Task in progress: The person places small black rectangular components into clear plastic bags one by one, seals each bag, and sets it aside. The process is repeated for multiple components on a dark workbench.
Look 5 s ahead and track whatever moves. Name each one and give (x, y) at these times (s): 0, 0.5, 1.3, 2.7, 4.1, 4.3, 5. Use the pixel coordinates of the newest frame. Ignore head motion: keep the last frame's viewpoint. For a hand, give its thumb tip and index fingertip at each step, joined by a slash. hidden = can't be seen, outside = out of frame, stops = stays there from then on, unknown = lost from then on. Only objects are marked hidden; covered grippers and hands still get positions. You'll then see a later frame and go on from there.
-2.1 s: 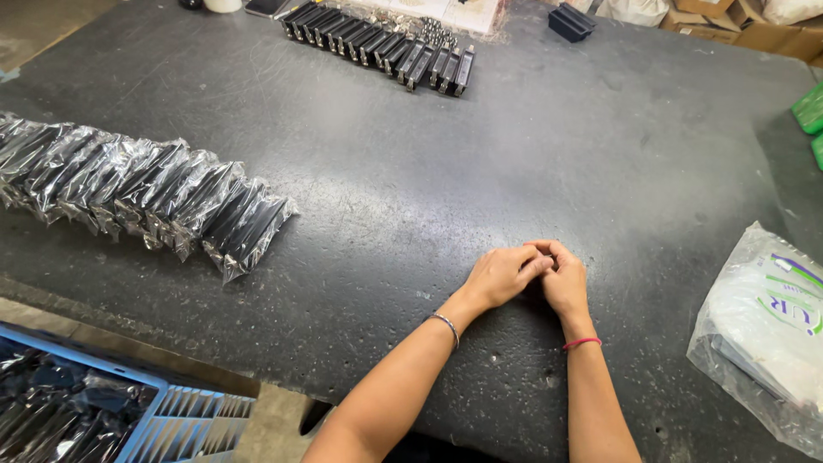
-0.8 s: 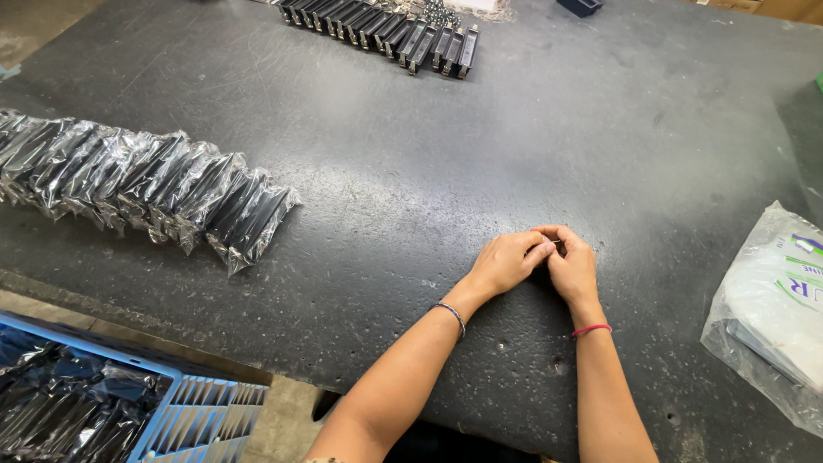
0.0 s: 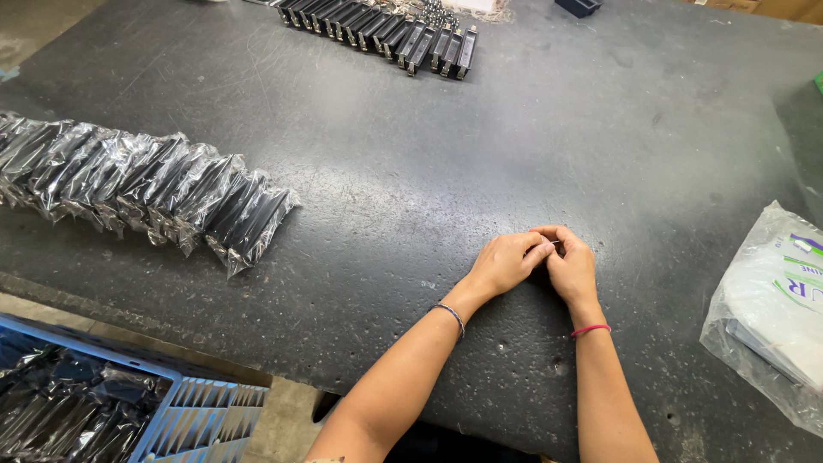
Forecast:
left hand: (547, 246)/(547, 249) (548, 247)/(547, 249) (548, 248)/(546, 249) (531, 191)/(539, 213) (503, 215)/(502, 227) (504, 217)/(501, 228) (508, 220)/(504, 232)
right hand: (545, 245)/(536, 230) (545, 244)/(536, 230) (545, 245)/(536, 231) outside/(313, 446) (767, 314)/(765, 313) (758, 317)/(777, 327) (776, 343)/(774, 338)

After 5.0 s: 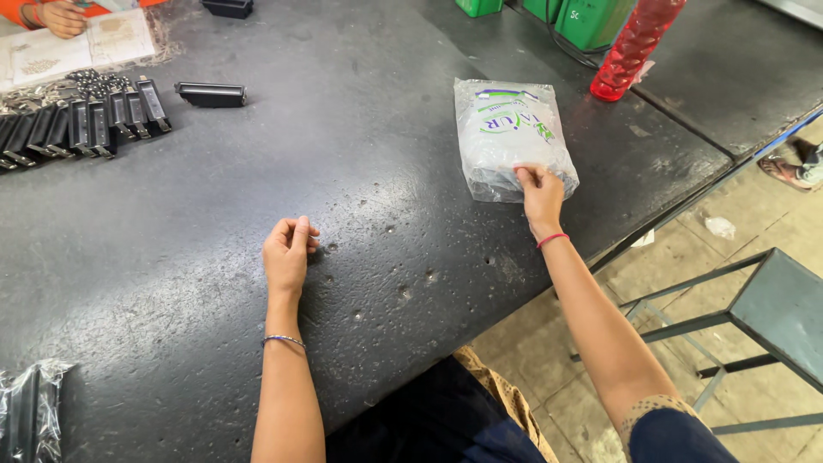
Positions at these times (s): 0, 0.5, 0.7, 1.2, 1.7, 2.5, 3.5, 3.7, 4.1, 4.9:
small clear plastic bag: hidden (438, 216) (375, 241) (340, 236) (350, 244) (352, 283) (349, 285) (353, 287) (350, 289) (303, 281)
left hand: (304, 219)/(310, 230) (358, 229)/(365, 215) (376, 254)/(368, 215) (308, 217)/(272, 209) (297, 212)/(288, 199) (311, 212)/(311, 213) (314, 218)/(322, 218) (312, 221)/(320, 224) (296, 212)/(308, 229) (253, 214)/(267, 230)
right hand: (517, 166)/(515, 165) (417, 254)/(422, 247) (374, 302)/(378, 291) (487, 188)/(503, 171) (435, 192)/(433, 182) (325, 220)/(327, 217) (318, 209)/(325, 224) (322, 212)/(327, 219) (330, 208)/(333, 226) (333, 196)/(338, 222)

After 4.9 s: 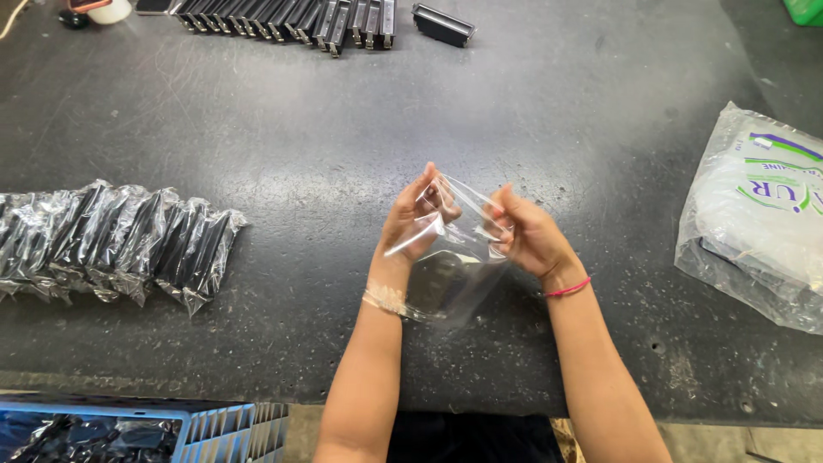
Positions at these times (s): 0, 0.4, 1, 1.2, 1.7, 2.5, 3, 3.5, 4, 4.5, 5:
small clear plastic bag: (440, 255) (487, 252) (586, 198) (575, 198) (496, 202) (410, 181) (347, 189) (431, 190) (447, 167) (412, 189) (409, 194)
left hand: (427, 169)/(432, 189) (500, 224)/(500, 230) (544, 265)/(530, 285) (507, 198)/(512, 207) (448, 184)/(444, 185) (352, 183)/(346, 188) (385, 178)/(377, 172) (466, 196)/(452, 186) (396, 181)/(384, 147) (470, 191)/(451, 181) (439, 189)/(445, 178)
right hand: (510, 187)/(501, 215) (499, 251)/(474, 224) (596, 164)/(613, 132) (618, 167)/(575, 136) (482, 203)/(492, 183) (452, 234)/(482, 171) (450, 223)/(452, 189) (424, 241)/(438, 197) (494, 195)/(497, 194) (457, 216)/(466, 219) (473, 199)/(471, 197)

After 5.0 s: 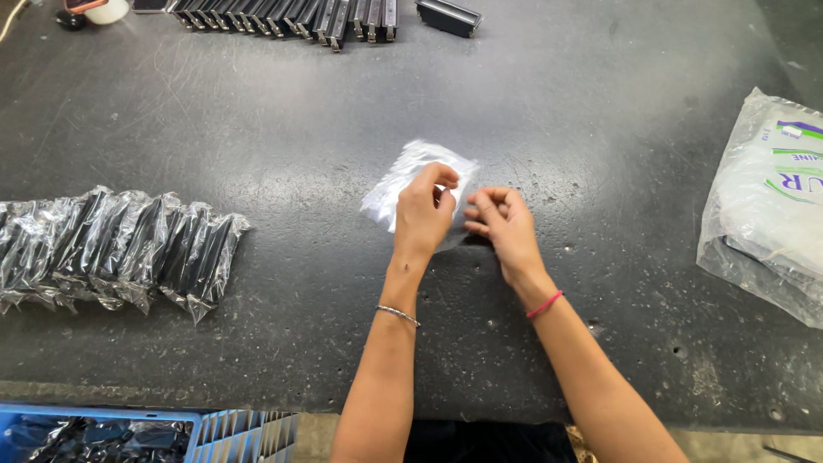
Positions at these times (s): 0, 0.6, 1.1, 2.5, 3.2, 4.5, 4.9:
small clear plastic bag: (417, 193) (418, 206) (450, 212) (404, 193) (415, 194) (438, 190) (451, 183)
black rectangular component: (449, 15) (449, 15) (449, 15) (449, 15) (514, 173) (457, 207) (472, 182)
left hand: (447, 187)/(453, 176) (456, 202)/(458, 178) (446, 183)/(463, 167) (418, 176)/(408, 147) (447, 189)/(456, 162) (484, 214)/(504, 189) (483, 208)/(503, 173)
right hand: (482, 196)/(481, 194) (396, 296)/(388, 268) (480, 198)/(495, 175) (472, 47)/(484, 3) (558, 172)/(560, 183) (491, 219)/(478, 211) (512, 205)/(501, 199)

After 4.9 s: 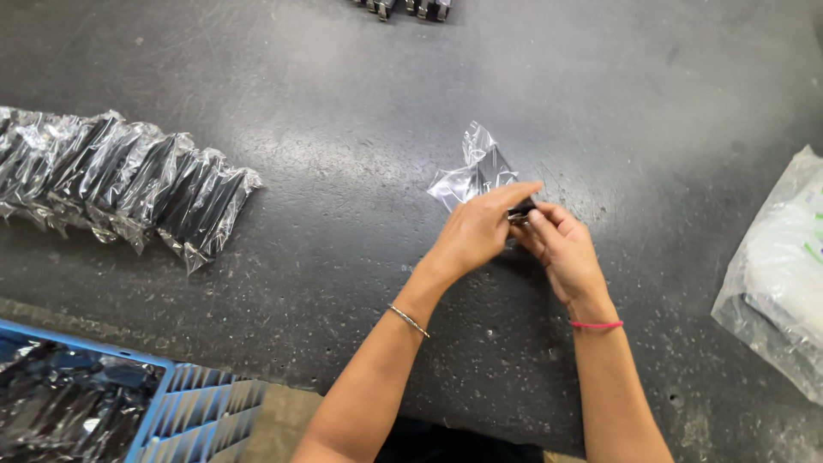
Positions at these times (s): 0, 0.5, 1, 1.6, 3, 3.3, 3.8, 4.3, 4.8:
small clear plastic bag: (478, 180) (481, 178) (476, 191) (456, 192) (515, 267) (500, 253) (511, 264) (512, 254) (508, 256)
black rectangular component: (502, 184) (490, 186) (480, 194) (468, 193) (514, 271) (501, 258) (498, 257) (499, 255) (505, 251)
left hand: (506, 213)/(536, 181) (533, 215)/(564, 191) (546, 223)/(574, 202) (533, 225)/(560, 199) (529, 229)/(521, 206) (465, 177)/(445, 165) (523, 227)/(488, 209) (510, 212)/(496, 198) (527, 203)/(523, 199)
right hand: (535, 215)/(524, 207) (525, 218)/(526, 213) (525, 230)/(518, 222) (520, 264)/(508, 240) (589, 204)/(589, 197) (582, 208)/(580, 203) (568, 215)/(567, 212) (560, 213)/(554, 210) (551, 213)/(536, 209)

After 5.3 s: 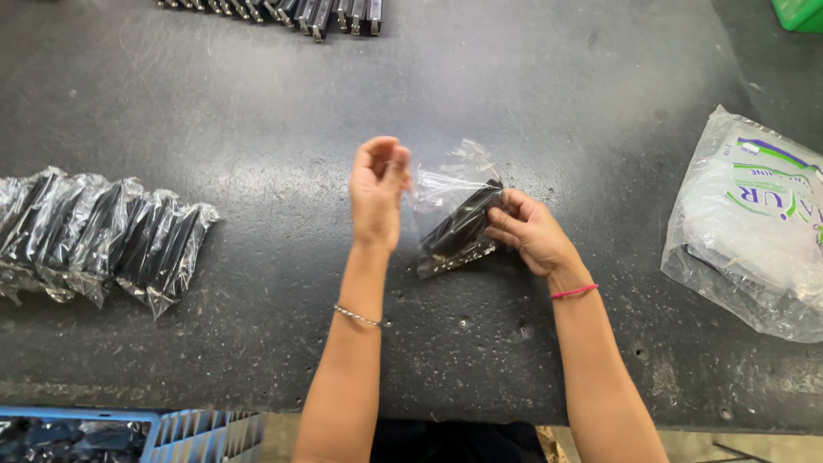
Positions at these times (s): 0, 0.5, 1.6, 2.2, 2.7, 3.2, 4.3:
small clear plastic bag: (458, 212) (458, 220) (450, 239) (444, 244) (447, 215) (461, 207) (463, 211)
black rectangular component: (462, 221) (461, 225) (446, 241) (444, 246) (443, 217) (449, 213) (457, 217)
left hand: (408, 154)/(405, 146) (462, 203)/(454, 200) (459, 213)/(456, 187) (463, 220)/(448, 182) (454, 207)/(440, 186) (458, 207)/(446, 191) (460, 216)/(461, 190)
right hand: (494, 211)/(486, 201) (491, 214)/(481, 200) (470, 226)/(461, 210) (470, 235)/(459, 207) (477, 224)/(482, 178) (522, 185)/(518, 178) (477, 197)/(464, 199)

